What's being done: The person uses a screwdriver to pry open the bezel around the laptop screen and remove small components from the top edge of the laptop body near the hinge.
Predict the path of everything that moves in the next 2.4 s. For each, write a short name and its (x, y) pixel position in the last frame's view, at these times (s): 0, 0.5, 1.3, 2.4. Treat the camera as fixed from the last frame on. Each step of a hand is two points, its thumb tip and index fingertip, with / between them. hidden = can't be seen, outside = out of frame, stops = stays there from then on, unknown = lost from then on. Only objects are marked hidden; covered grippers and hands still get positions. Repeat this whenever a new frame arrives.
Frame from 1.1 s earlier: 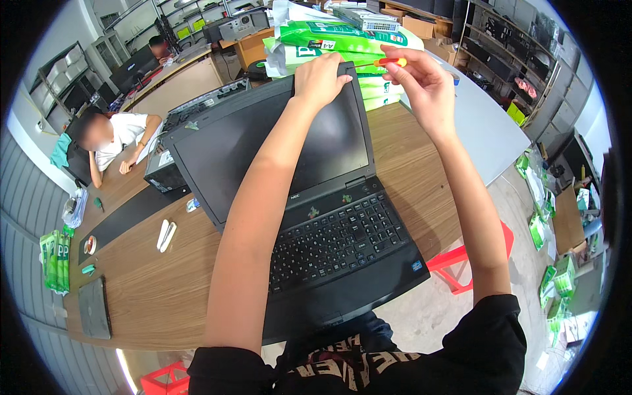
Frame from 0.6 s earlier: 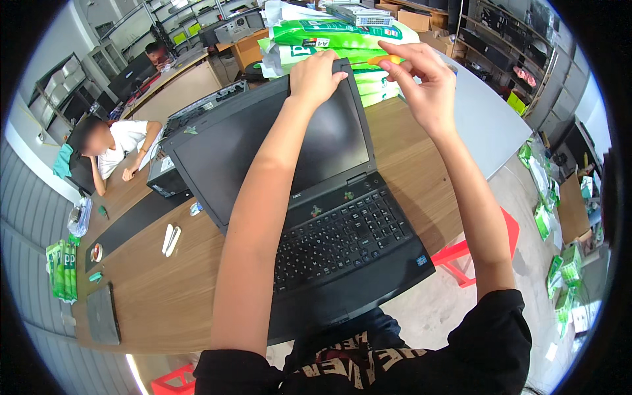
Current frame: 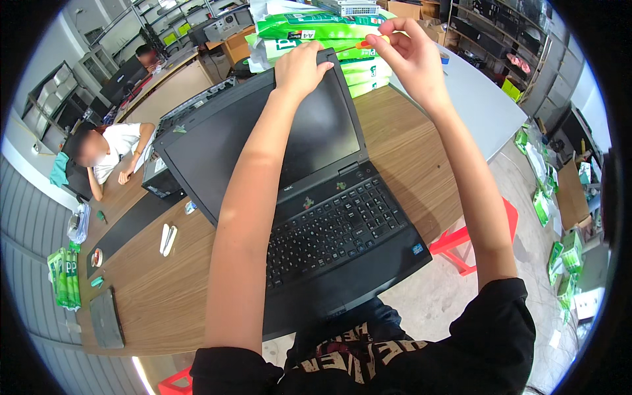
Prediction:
right hand: (372, 40)/(373, 28) (377, 44)/(372, 29) (386, 58)/(377, 57) (377, 26)/(387, 10)

